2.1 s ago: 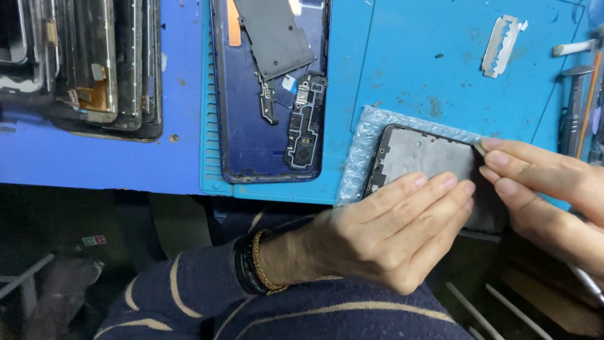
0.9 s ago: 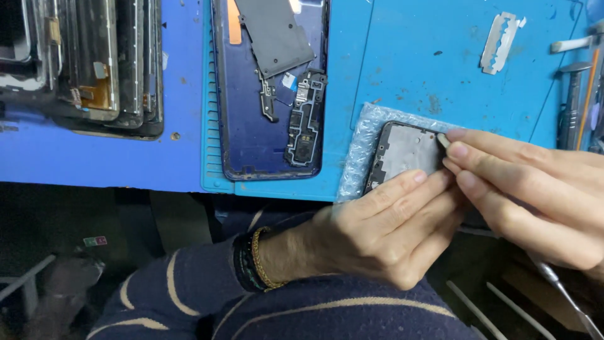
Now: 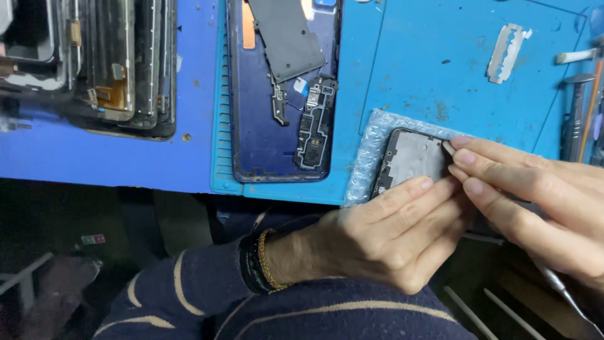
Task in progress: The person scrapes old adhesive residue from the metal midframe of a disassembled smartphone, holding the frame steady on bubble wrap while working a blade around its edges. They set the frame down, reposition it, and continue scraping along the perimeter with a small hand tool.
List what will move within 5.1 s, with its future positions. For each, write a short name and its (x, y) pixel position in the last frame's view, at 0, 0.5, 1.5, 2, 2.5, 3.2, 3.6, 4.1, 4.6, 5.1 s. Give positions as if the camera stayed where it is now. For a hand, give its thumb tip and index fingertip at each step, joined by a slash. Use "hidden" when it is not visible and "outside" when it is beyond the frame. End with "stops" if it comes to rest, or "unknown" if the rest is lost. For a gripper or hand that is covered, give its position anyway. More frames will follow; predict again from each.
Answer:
metal scraper blade tool: (521, 236) (523, 233) (525, 235) (530, 240) (547, 210) (535, 207) (498, 203) (529, 227) (529, 228) (537, 231)
right hand: (482, 210)/(464, 175) (486, 203)/(470, 176) (486, 207)/(470, 177) (487, 204)/(485, 191) (503, 198)/(488, 179) (486, 191)/(468, 171) (457, 185)/(441, 161) (468, 184)/(470, 171) (468, 188)/(464, 166) (491, 187)/(475, 166)

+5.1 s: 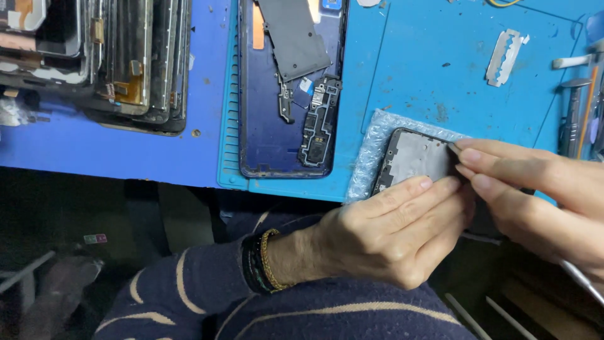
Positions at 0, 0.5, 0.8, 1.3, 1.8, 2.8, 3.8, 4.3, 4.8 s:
metal scraper blade tool: (533, 231) (531, 231) (523, 237) (515, 236) (513, 236) (499, 231) (503, 237) (512, 238) (517, 239)
gray smartphone midframe with black rim: (443, 174) (444, 179) (444, 180) (442, 180) (441, 182) (434, 182) (434, 183) (437, 183) (439, 181)
left hand: (452, 226)/(461, 201) (452, 231)/(459, 205) (452, 236)/(461, 207) (442, 234)/(452, 208) (447, 236)/(450, 210) (446, 235)/(455, 204) (441, 236)/(445, 211) (443, 236)/(448, 208) (445, 237)/(451, 207)
right hand: (490, 190)/(475, 168) (476, 204)/(461, 172) (484, 207)/(459, 174) (469, 205)/(452, 173) (467, 203)/(449, 174) (472, 202)/(454, 171) (463, 200)/(447, 170) (469, 203)/(456, 173) (473, 206)/(458, 173)

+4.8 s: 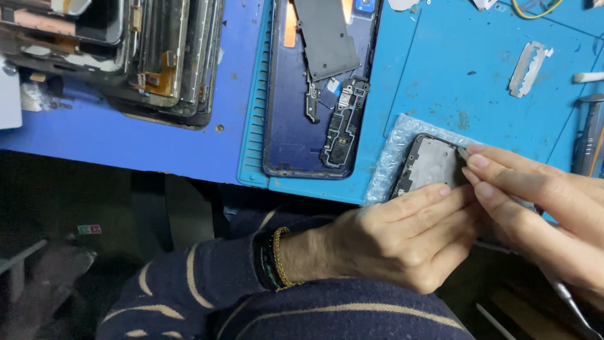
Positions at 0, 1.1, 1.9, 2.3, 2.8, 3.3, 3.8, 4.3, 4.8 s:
metal scraper blade tool: (531, 246) (517, 241) (519, 236) (517, 235) (521, 219) (517, 216) (516, 216) (535, 202) (504, 121)
gray smartphone midframe with black rim: (456, 184) (451, 186) (449, 188) (451, 191) (449, 189) (448, 187) (447, 187) (450, 189) (468, 195)
left hand: (459, 240)/(466, 210) (455, 238)/(459, 215) (450, 241)/(464, 210) (452, 245)/(462, 213) (452, 247)/(460, 215) (455, 240)/(469, 207) (454, 241)/(467, 207) (452, 239)/(470, 206) (461, 250)/(483, 215)
right hand: (487, 210)/(474, 177) (476, 213)/(458, 173) (489, 211)/(473, 176) (473, 210)/(455, 175) (475, 197)/(456, 176) (469, 198)/(452, 174) (468, 191)/(456, 173) (475, 192)/(467, 174) (442, 149)/(439, 112)

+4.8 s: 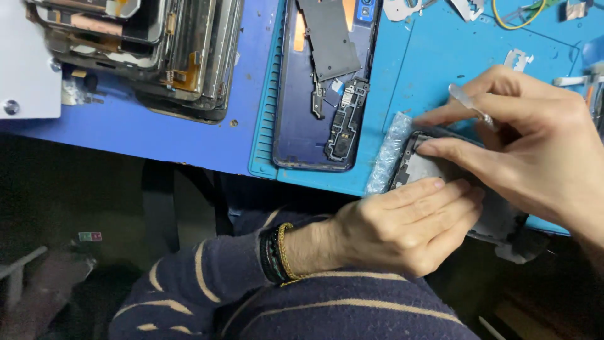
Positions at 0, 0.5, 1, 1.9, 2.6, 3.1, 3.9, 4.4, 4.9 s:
metal scraper blade tool: (485, 117) (453, 174) (459, 167) (457, 171) (542, 147) (573, 100) (536, 192) (517, 221) (514, 221)
gray smartphone midframe with black rim: (458, 183) (458, 191) (459, 191) (459, 194) (469, 192) (472, 194) (461, 183) (450, 183) (447, 182)
left hand: (453, 232)/(471, 200) (453, 235)/(464, 205) (456, 238)/(469, 203) (455, 233)/(469, 202) (453, 235)/(474, 214) (456, 236)/(479, 218) (459, 226)/(474, 205) (463, 221)/(458, 205) (462, 231)/(461, 203)
right hand: (433, 144)/(430, 110) (444, 143)/(430, 128) (451, 148)/(433, 127) (445, 145)/(442, 130) (520, 104)/(528, 105) (508, 112)/(505, 99) (509, 183)/(504, 187) (468, 187)/(480, 175) (462, 182)/(475, 179)

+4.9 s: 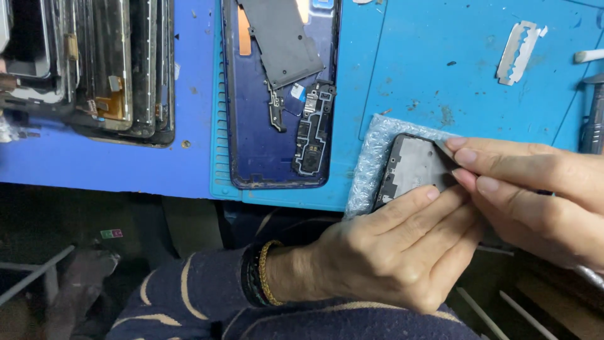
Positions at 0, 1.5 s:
metal scraper blade tool: (533, 229) (514, 237)
right hand: (468, 179)/(483, 177) (461, 199)/(454, 176)

